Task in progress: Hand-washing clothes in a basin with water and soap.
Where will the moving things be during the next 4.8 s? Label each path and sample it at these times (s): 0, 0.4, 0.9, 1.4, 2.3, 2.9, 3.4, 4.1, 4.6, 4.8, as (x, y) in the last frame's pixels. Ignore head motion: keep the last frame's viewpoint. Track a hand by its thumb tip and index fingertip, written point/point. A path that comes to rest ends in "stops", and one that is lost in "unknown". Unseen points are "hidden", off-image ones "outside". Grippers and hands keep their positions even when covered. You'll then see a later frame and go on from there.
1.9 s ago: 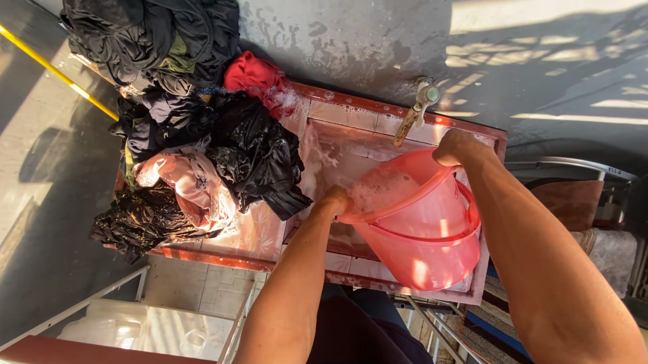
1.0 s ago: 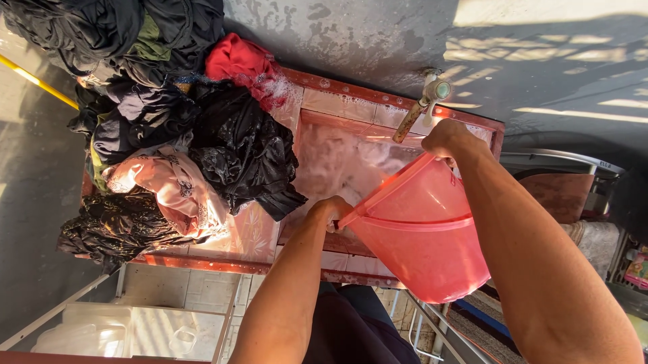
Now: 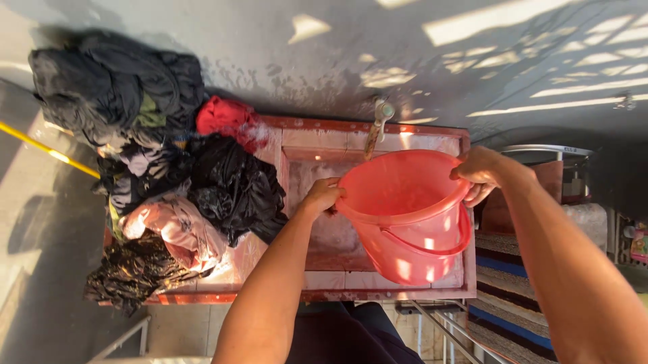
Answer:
pink plastic bucket: (405, 212) (381, 196) (366, 192) (366, 192) (366, 192) (366, 192) (366, 192) (366, 192) (369, 198) (368, 216)
left hand: (345, 193)/(347, 183) (369, 151)/(371, 150) (400, 131)/(407, 125) (333, 194)/(333, 187) (333, 194)/(339, 174) (353, 176)/(355, 178) (342, 161)/(352, 164) (348, 196)/(348, 185) (311, 194)/(313, 158) (318, 189)/(324, 169)
right hand: (450, 178)/(454, 175) (427, 191)/(434, 171) (406, 171)/(402, 164) (386, 190)/(374, 166) (357, 178)/(347, 166) (380, 181)/(378, 179) (345, 167)/(349, 167) (375, 192)/(371, 180) (413, 192)/(423, 167) (413, 194)/(420, 177)

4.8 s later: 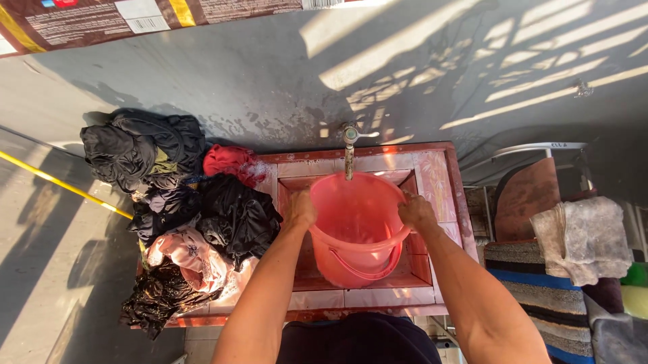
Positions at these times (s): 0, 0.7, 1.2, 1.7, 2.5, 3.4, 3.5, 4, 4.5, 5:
pink plastic bucket: (358, 227) (354, 233) (346, 229) (340, 229) (353, 229) (360, 232) (359, 231) (353, 225) stops
left hand: (310, 206)/(316, 189) (312, 216)/(306, 204) (314, 228)/(305, 189) (295, 222)/(283, 190) (312, 210)/(307, 201) (319, 213)/(313, 209) (317, 213)/(315, 204) (313, 206)/(305, 203) (312, 204)/(289, 183) (305, 199)/(306, 180)
right hand: (400, 205)/(407, 189) (397, 210)/(405, 187) (387, 230)/(390, 228) (383, 218)/(385, 187) (394, 211)/(397, 197) (398, 203)/(401, 197) (399, 204)/(406, 189) (389, 206)/(396, 221) (387, 222)/(389, 227) (394, 215)/(399, 202)

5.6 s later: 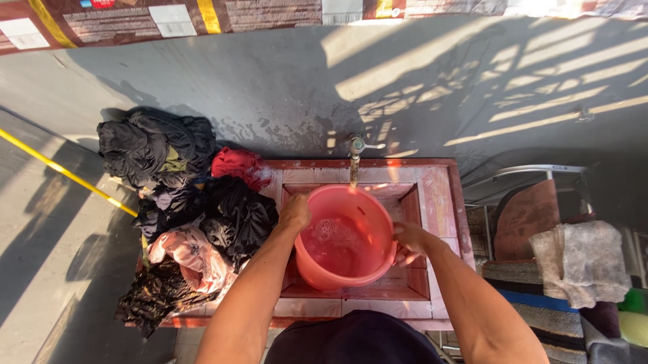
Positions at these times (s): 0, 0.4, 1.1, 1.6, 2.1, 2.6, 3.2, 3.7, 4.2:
pink plastic bucket: (344, 237) (340, 254) (347, 239) (345, 235) (360, 234) (413, 208) (432, 179) (435, 173) (435, 172)
left hand: (304, 206)/(308, 193) (307, 221)/(317, 206) (297, 219)/(297, 205) (300, 210)/(307, 200) (309, 235)/(305, 213) (311, 235)/(320, 216) (290, 248)/(303, 228) (299, 247)/(312, 229) (294, 245)/(304, 226)
right hand: (393, 239)/(385, 232) (382, 278)/(380, 285) (388, 249)/(385, 248) (389, 250)/(387, 252) (399, 231)/(416, 237) (419, 220)/(423, 225) (429, 225)/(429, 230) (428, 231)/(428, 238) (435, 228)/(434, 235)

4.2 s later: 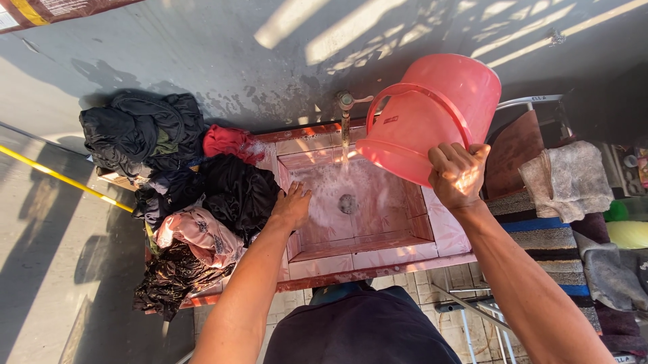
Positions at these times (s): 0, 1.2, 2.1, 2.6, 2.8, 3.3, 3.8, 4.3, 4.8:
pink plastic bucket: (432, 117) (456, 126) (446, 130) stops
pale pink patterned garment: (198, 236) (198, 236) (198, 236) (198, 236) (198, 236) (212, 232) (286, 157) (256, 168) (247, 189)
left hand: (302, 209)/(309, 190) (312, 203)/(308, 184) (311, 221)/(309, 211) (245, 257)/(239, 235) (206, 268)/(188, 236) (206, 215)/(207, 213) (229, 135)/(240, 146) (233, 184)/(213, 180) (220, 204)/(220, 200)
right hand: (441, 163)/(442, 169) (493, 154)/(501, 153) (470, 128)/(486, 110) (317, 195)/(304, 191) (283, 211)/(271, 210) (271, 217)/(262, 215) (271, 203)/(264, 190) (256, 183)/(258, 135) (234, 211)/(232, 171)

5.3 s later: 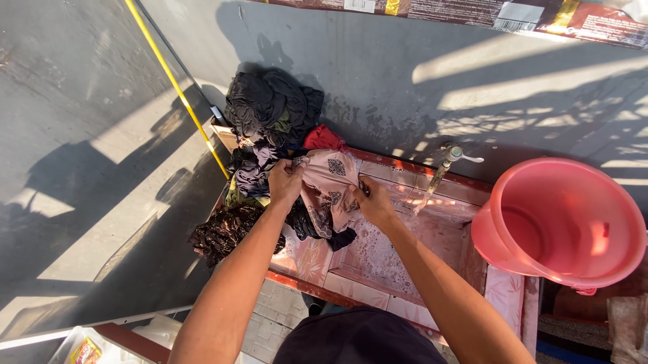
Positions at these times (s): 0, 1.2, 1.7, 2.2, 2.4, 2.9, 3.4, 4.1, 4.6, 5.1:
pale pink patterned garment: (327, 187) (271, 183) (250, 191) (264, 215) (262, 211) (260, 215) (255, 214) (295, 168) (291, 180) (294, 180)
wet black garment: (316, 222) (313, 194) (302, 191) (304, 201) (308, 198) (298, 194) (254, 210) stops
left hand: (303, 164)/(299, 170) (195, 143)/(204, 156) (207, 141)/(213, 160) (285, 180)/(284, 176) (286, 207)/(287, 179) (276, 219)/(288, 190) (301, 189)/(299, 187) (304, 149)/(304, 126) (272, 243)/(272, 217) (233, 209)/(240, 206)
right hand: (351, 187)/(352, 185) (305, 220)/(346, 197) (262, 206)/(262, 196) (335, 189)/(335, 195) (337, 200)/(359, 174) (311, 214)/(318, 201) (376, 203)/(380, 194) (337, 224)/(336, 218) (323, 217)/(324, 204) (277, 212)/(268, 195)

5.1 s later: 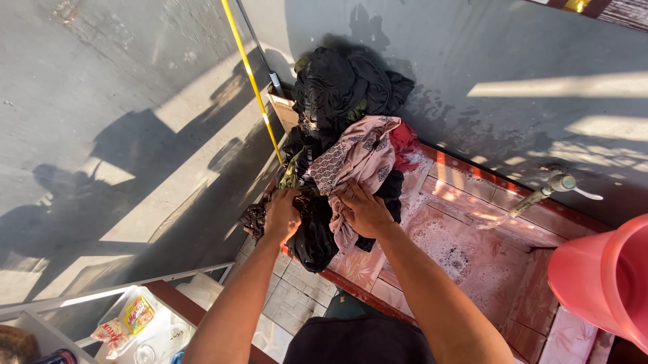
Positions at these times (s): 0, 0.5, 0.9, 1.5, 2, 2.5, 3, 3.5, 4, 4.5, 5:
pale pink patterned garment: (354, 167) (369, 163) (364, 156) (378, 123) (403, 157) (468, 152) (506, 216) (491, 233) (489, 260) (493, 267) (502, 245)
left hand: (296, 198)/(302, 194) (311, 184)/(307, 155) (332, 175)/(335, 150) (356, 148)/(347, 132) (389, 134)/(414, 113) (462, 121)/(463, 114) (474, 216)/(471, 192) (451, 243)/(459, 216) (458, 239)/(463, 239) (492, 245)/(477, 222) (489, 237)/(474, 210)
right hand: (345, 212)/(337, 191) (352, 200)/(348, 186) (377, 165)/(380, 164) (418, 109)/(396, 94) (430, 198)/(462, 170) (459, 190)/(446, 192) (546, 214)/(508, 199) (531, 246)/(524, 232) (549, 265)/(527, 258) (523, 274)/(510, 259) (515, 241)/(506, 239)

